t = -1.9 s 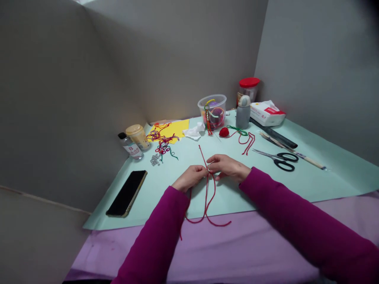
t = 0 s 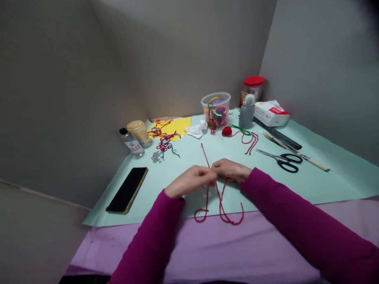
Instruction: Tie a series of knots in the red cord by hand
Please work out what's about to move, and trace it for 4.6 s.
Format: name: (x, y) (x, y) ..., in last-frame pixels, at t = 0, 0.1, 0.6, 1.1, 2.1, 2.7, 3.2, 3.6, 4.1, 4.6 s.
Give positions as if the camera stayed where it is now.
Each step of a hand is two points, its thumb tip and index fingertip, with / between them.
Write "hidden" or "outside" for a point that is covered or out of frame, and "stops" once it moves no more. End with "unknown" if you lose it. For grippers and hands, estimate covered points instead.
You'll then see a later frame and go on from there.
left hand: (218, 177)/(216, 187) (207, 163)/(206, 169) (211, 172)/(210, 179) unknown
right hand: (211, 175)/(216, 174) (211, 174)/(215, 174) (211, 174)/(215, 173) (211, 175)/(214, 174) (211, 174)/(215, 174) (209, 199)/(212, 205) (205, 170)/(201, 173) (211, 175)/(210, 175) (211, 174)/(213, 176) (212, 174)/(214, 176)

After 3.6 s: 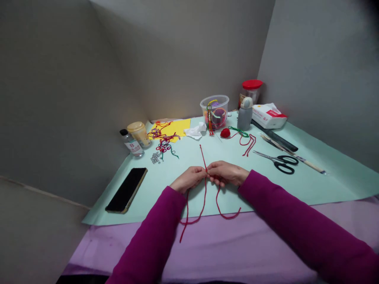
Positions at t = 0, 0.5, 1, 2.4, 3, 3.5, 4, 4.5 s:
left hand: (211, 173)/(207, 178) (209, 176)/(208, 181) (207, 177)/(205, 182) (207, 166)/(208, 173) (206, 172)/(205, 179) (207, 174)/(205, 179) (211, 176)/(208, 180) (211, 174)/(207, 179)
right hand: (209, 176)/(208, 176) (209, 175)/(211, 177) (210, 175)/(212, 178) (209, 176)/(213, 175) (207, 175)/(213, 176) (213, 177)/(214, 179) (206, 208)/(209, 215) (209, 164)/(207, 165)

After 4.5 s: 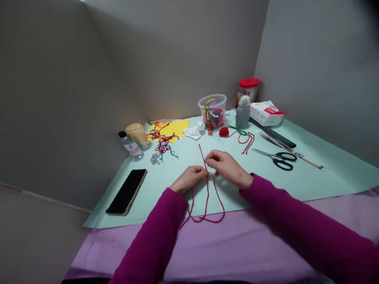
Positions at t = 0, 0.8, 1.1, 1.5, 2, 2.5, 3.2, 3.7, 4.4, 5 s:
left hand: (210, 173)/(207, 178) (211, 175)/(205, 179) (209, 176)/(208, 179) (211, 182)/(212, 188) (242, 247)/(248, 242) (210, 164)/(212, 175) (210, 171)/(206, 178) (210, 174)/(207, 180) stops
right hand: (208, 163)/(206, 165) (211, 175)/(213, 176) (210, 175)/(212, 178) (210, 174)/(216, 174) (210, 176)/(213, 176) (211, 175)/(214, 176) (210, 176)/(213, 175) (214, 185)/(214, 188) (210, 171)/(209, 170) (211, 175)/(215, 175)

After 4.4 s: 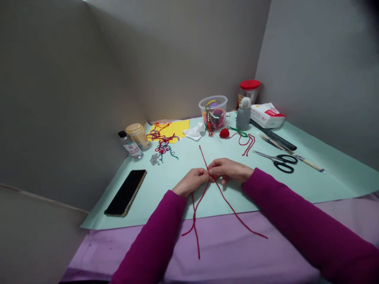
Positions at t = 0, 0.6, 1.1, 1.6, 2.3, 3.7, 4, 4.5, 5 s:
left hand: (214, 176)/(209, 181) (212, 176)/(207, 180) (206, 176)/(206, 182) (227, 250)/(239, 254) (210, 169)/(208, 177) (213, 176)/(210, 181) (214, 174)/(209, 179) (213, 177)/(207, 181) (208, 177)/(206, 182)
right hand: (210, 173)/(209, 171) (212, 177)/(215, 177) (211, 176)/(215, 178) (211, 180)/(215, 180) (212, 178)/(214, 178) (206, 170)/(205, 170) (209, 177)/(209, 176) (212, 178)/(214, 178) (213, 177)/(215, 180)

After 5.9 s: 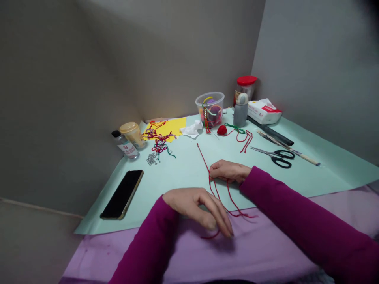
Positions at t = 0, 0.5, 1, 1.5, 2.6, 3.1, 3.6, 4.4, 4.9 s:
left hand: (222, 239)/(227, 242) (209, 165)/(208, 170) (212, 163)/(214, 173) (209, 171)/(206, 178) (212, 179)/(211, 184) (211, 175)/(208, 182) (212, 174)/(208, 180) (213, 184)/(212, 193) (207, 166)/(208, 177)
right hand: (211, 178)/(215, 178) (210, 176)/(215, 176) (210, 175)/(215, 175) (210, 176)/(214, 176) (204, 188)/(205, 199) (208, 178)/(212, 182) (212, 176)/(215, 176) stops

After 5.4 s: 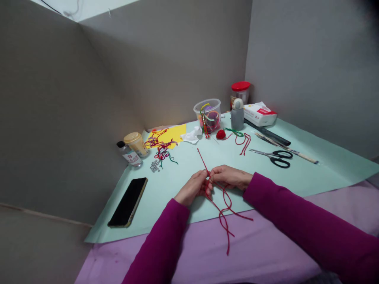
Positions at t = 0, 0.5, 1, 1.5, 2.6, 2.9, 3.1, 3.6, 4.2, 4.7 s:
left hand: (210, 170)/(210, 179) (211, 175)/(208, 184) (212, 178)/(207, 184) (214, 181)/(212, 187) (213, 179)/(212, 185) (213, 177)/(209, 184) (212, 181)/(209, 185) (209, 184)/(209, 188) (238, 217)/(242, 227) (207, 169)/(206, 175)
right hand: (211, 180)/(213, 181) (212, 181)/(214, 182) (216, 179)/(217, 181) (212, 230)/(209, 241) (239, 149)/(238, 150) (213, 178)/(209, 178) (215, 178)/(214, 181) (211, 180)/(216, 182) stops

